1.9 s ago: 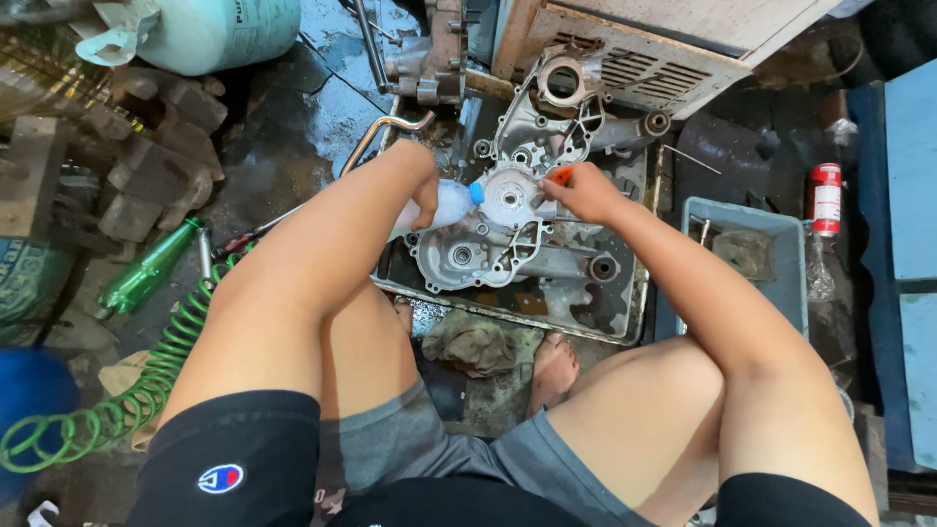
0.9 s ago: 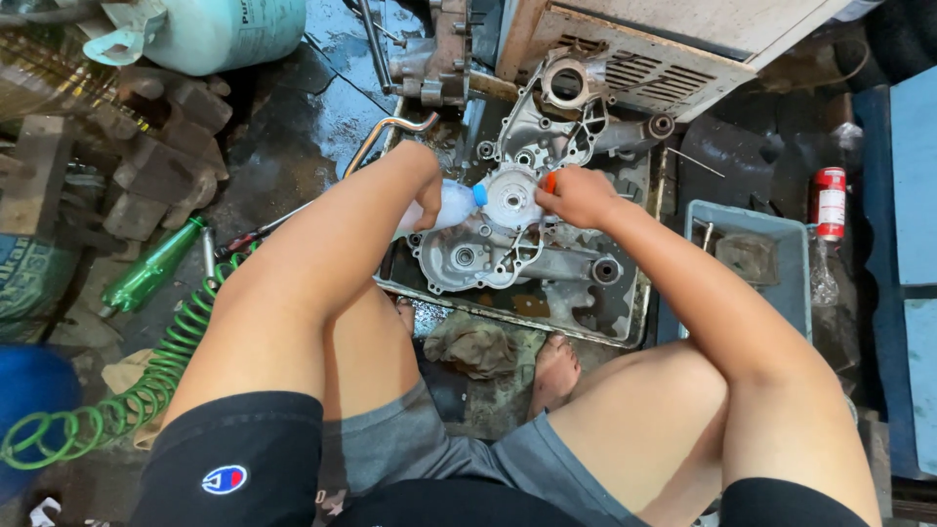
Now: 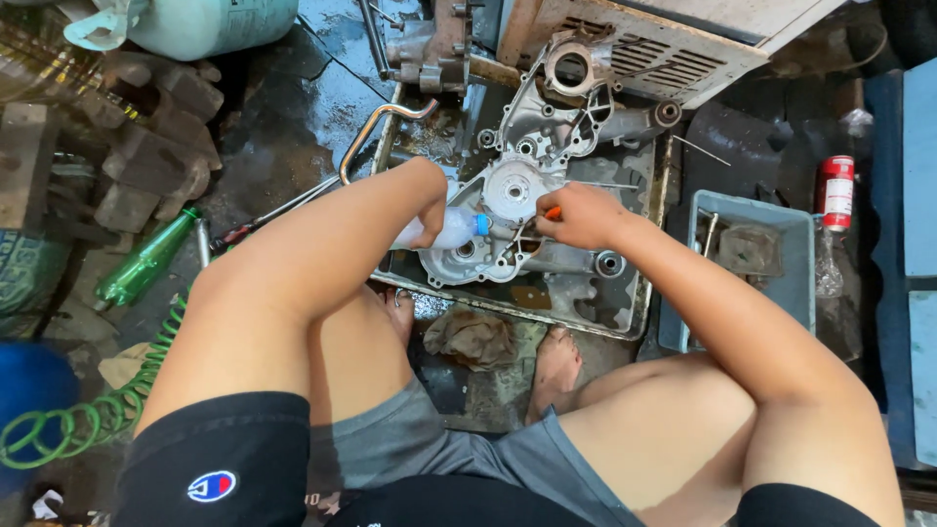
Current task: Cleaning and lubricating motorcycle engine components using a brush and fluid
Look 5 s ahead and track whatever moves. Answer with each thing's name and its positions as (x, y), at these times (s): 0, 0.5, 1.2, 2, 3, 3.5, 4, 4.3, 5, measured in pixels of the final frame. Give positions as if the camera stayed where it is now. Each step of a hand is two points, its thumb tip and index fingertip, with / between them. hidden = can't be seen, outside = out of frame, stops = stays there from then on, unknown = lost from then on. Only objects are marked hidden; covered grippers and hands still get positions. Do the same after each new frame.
clear plastic bottle with blue cap: (445, 227) (465, 252) (490, 246) (434, 227) (432, 217) (419, 212) stops
small brush with orange handle: (545, 217) (532, 245) (543, 243) (544, 249) (560, 192) (523, 176) (522, 181) (527, 174) (530, 180)
left hand: (412, 249)/(414, 224) (427, 264)/(434, 240) (459, 258)/(465, 236) (406, 249)/(424, 221) (404, 245)/(411, 216) (396, 240)/(404, 215) (393, 239)/(397, 214) (394, 236)/(398, 211) (393, 233)/(404, 207)
right hand: (536, 222)/(546, 225) (532, 247)/(534, 243) (540, 249)/(540, 248) (542, 254)/(544, 252) (552, 198)/(552, 206) (516, 183)/(515, 185) (513, 185)/(510, 188) (516, 180)/(527, 186) (519, 182)/(519, 182)

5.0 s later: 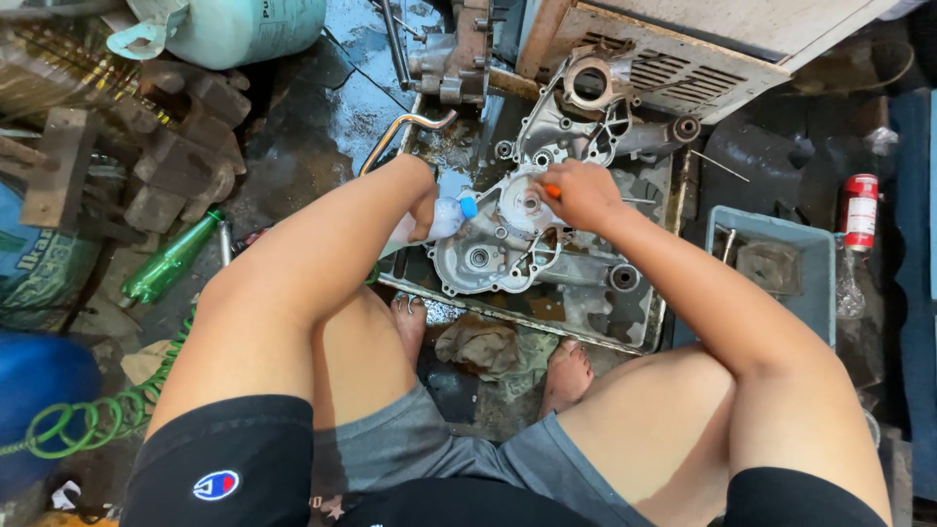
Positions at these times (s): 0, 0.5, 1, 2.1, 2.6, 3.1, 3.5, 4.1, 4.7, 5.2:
small brush with orange handle: (548, 190) (549, 195) (546, 195) (554, 195) (552, 190) (576, 198) (591, 195) (608, 223) (607, 217) (552, 171)
right hand: (537, 192)/(537, 192) (543, 196)/(548, 199) (538, 206)/(540, 207) (543, 201)/(544, 201) (543, 196)/(541, 196) (569, 205)/(566, 206) (582, 197)/(578, 197) (600, 217)/(597, 212) (594, 215)/(589, 210) (541, 173)/(546, 172)

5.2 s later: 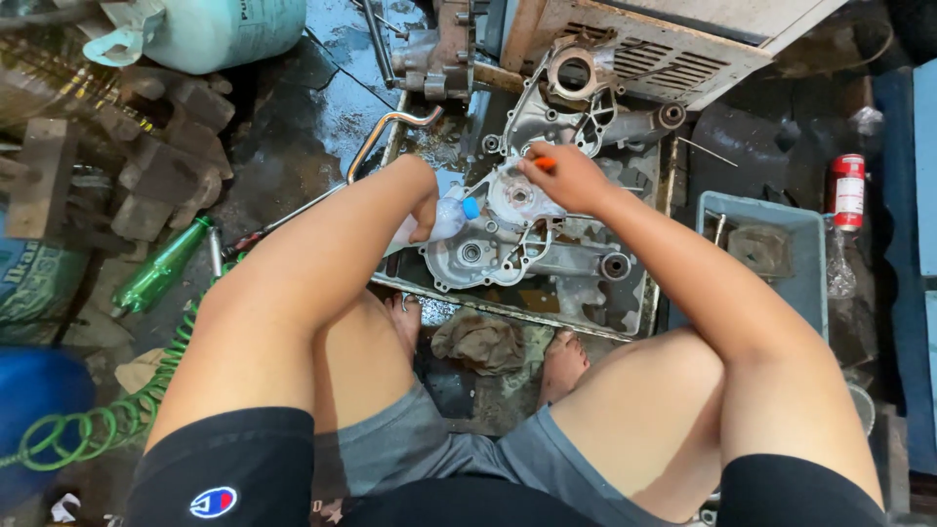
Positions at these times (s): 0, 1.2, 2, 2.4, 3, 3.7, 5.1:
clear plastic bottle with blue cap: (438, 218) (441, 222) (434, 221) (434, 221) (414, 223) (414, 228) (436, 213)
small brush with orange handle: (536, 164) (519, 145) (506, 170) (497, 171) (477, 177) (483, 181) (519, 189)
left hand: (413, 241)/(414, 220) (413, 240)/(402, 228) (411, 237)/(401, 223) (407, 240)/(398, 227) (387, 250)/(379, 230) (386, 258)/(387, 233) (414, 231)/(410, 218)
right hand: (524, 167)/(530, 165) (518, 144)/(530, 155) (500, 169)/(507, 174) (492, 171)/(496, 180) (477, 177)/(483, 183) (479, 179)/(491, 186) (512, 195)/(519, 201)

